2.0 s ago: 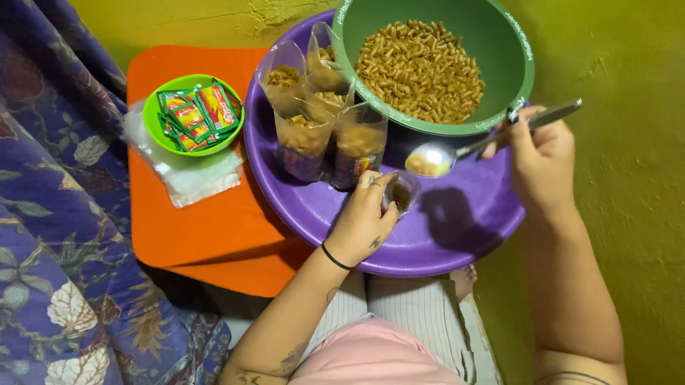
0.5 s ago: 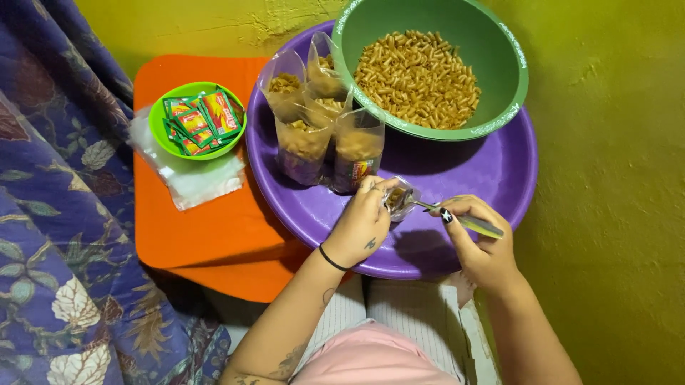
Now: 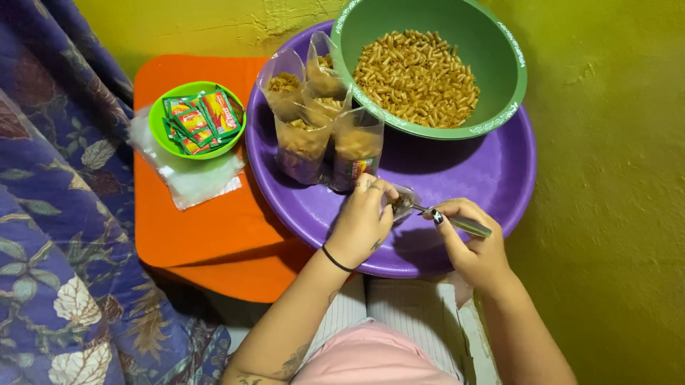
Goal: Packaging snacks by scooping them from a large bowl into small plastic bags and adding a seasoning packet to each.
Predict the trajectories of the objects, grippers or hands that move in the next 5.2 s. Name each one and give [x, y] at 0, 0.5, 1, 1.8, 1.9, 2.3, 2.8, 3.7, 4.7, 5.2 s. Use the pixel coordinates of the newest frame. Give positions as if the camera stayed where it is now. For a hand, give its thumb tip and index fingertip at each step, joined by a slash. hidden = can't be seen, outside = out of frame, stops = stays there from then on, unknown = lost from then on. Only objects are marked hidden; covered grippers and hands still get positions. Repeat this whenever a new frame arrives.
metal spoon: [432, 213] [439, 209] [440, 203] [438, 201] [433, 203] [434, 209] [441, 213] [445, 208] [434, 204] [431, 210]
left hand: [389, 211]/[394, 197] [383, 204]/[400, 187] [381, 206]/[398, 186] [380, 204]/[399, 180] [379, 204]/[398, 181] [383, 206]/[399, 182] [381, 203]/[399, 178] [381, 203]/[398, 178] [383, 204]/[403, 181] [382, 209]/[385, 200]
right hand: [436, 219]/[436, 221] [444, 217]/[437, 218] [443, 207]/[436, 206] [438, 202]/[435, 205] [436, 206]/[433, 210] [436, 212]/[435, 217] [441, 213]/[438, 220] [444, 208]/[441, 215] [432, 206]/[428, 209] [433, 213]/[433, 215]

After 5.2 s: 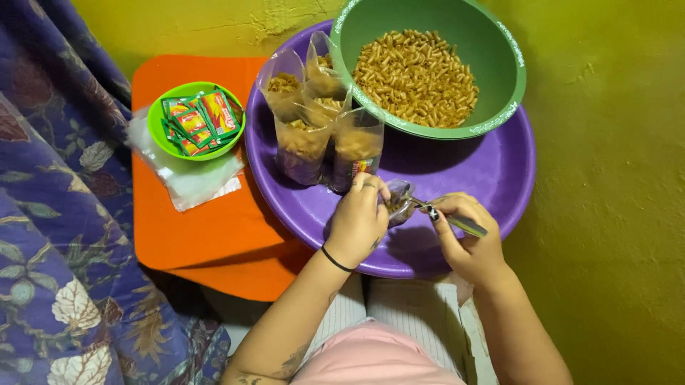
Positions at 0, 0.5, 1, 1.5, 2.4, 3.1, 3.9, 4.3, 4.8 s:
metal spoon: [430, 209] [440, 204] [437, 202] [434, 202] [433, 194] [453, 193] [457, 107] [476, 102] [486, 124]
left hand: [380, 208]/[384, 199] [379, 202]/[394, 191] [380, 202]/[396, 196] [379, 206]/[389, 203] [380, 200]/[395, 179] [379, 201]/[392, 178] [383, 202]/[394, 182] [382, 203]/[390, 183] [387, 217]/[403, 203]
right hand: [432, 212]/[432, 213] [441, 205]/[438, 210] [440, 205]/[435, 208] [437, 207]/[435, 206] [435, 196]/[428, 199] [453, 192]/[448, 193] [468, 93]/[457, 105] [495, 85]/[486, 93] [507, 119]/[495, 117]

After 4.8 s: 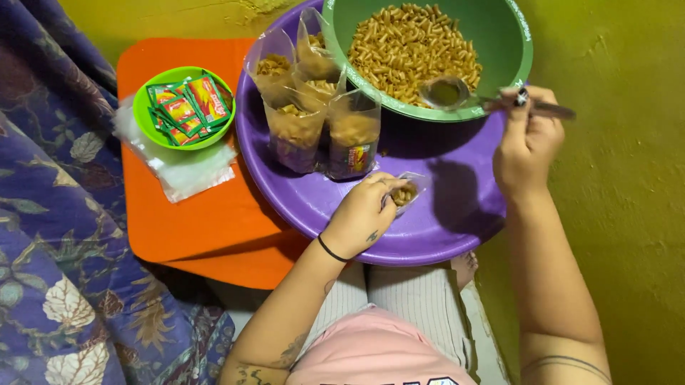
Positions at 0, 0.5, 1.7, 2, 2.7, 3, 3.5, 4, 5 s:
metal spoon: [492, 103] [462, 107] [440, 92] [438, 91] [443, 82] [447, 70] [460, 75] [477, 70] [434, 180]
small clear plastic bag partly filled with snacks: [404, 194] [345, 196] [395, 180] stops
left hand: [387, 203]/[405, 188] [326, 207]/[343, 179] [380, 189]/[395, 166] [381, 189]/[394, 165] [382, 190]/[395, 168] [381, 190]/[393, 168] [384, 192]/[394, 175] [385, 193]/[395, 169] [384, 194]/[395, 168]
right hand: [515, 96]/[502, 95] [488, 107]/[520, 76] [444, 153]/[439, 143] [456, 84]/[457, 72] [442, 88]/[459, 78] [464, 66]/[466, 55] [478, 60]/[483, 54] [509, 47]/[521, 36] [450, 181]/[444, 184]

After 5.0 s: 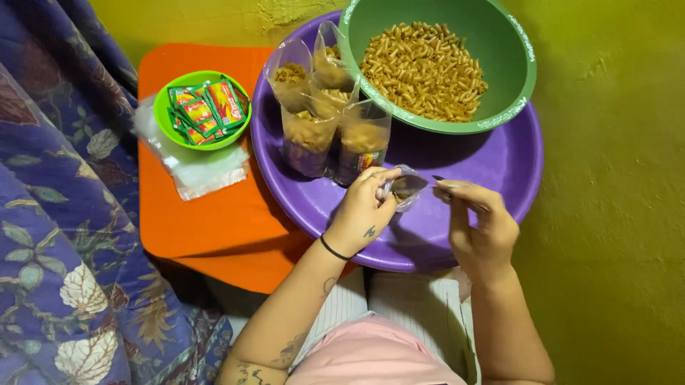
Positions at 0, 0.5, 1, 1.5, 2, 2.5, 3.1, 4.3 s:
metal spoon: [441, 186] [438, 201] [448, 205] [450, 199] [445, 198] [445, 215] [443, 223] [446, 214]
small clear plastic bag partly filled with snacks: [401, 188] [399, 191] [401, 192] [403, 191] [403, 193] [402, 210] [405, 214] [408, 204]
left hand: [390, 200]/[401, 176] [385, 199]/[400, 177] [386, 200]/[399, 181] [388, 200]/[405, 177] [388, 198]/[408, 183] [385, 206]/[411, 196] [394, 206]/[396, 199] [395, 204]/[406, 192]
right hand: [455, 189]/[450, 191] [447, 207]/[458, 204] [458, 210]/[463, 208] [459, 205]/[464, 205] [454, 206]/[459, 204] [456, 220]/[459, 217] [452, 232]/[455, 227] [448, 222]/[451, 217]

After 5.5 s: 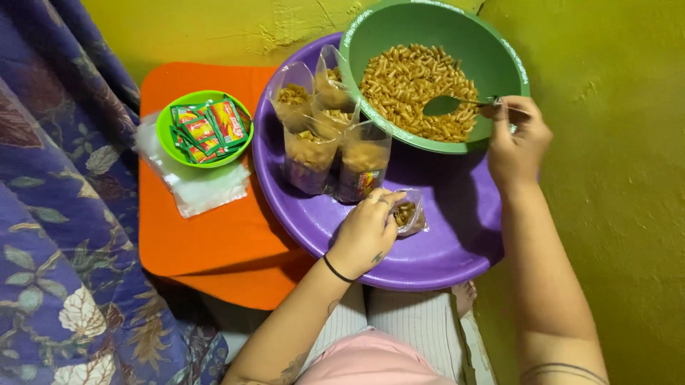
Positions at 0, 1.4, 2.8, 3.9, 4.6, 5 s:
metal spoon: [479, 104] [457, 125] [472, 199] [441, 231] [449, 229] [449, 230]
left hand: [389, 220]/[403, 196] [392, 222]/[402, 204] [388, 222]/[396, 199] [385, 221]/[400, 212] [392, 222]/[403, 197] [383, 217]/[405, 200]
right hand: [498, 101]/[494, 108] [477, 118]/[475, 121] [495, 208]/[498, 201] [450, 239]/[451, 240] [457, 236]/[455, 236] [457, 240]/[457, 238]

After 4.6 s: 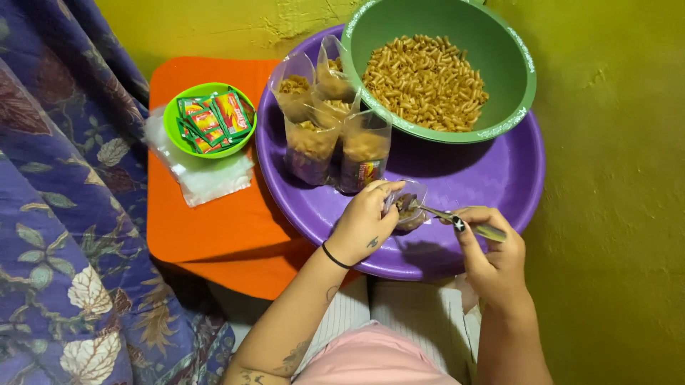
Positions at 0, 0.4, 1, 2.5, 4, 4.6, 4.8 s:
left hand: [394, 211]/[405, 187] [385, 207]/[407, 189] [385, 202]/[409, 183] [392, 215]/[398, 208] [386, 203]/[405, 187] stops

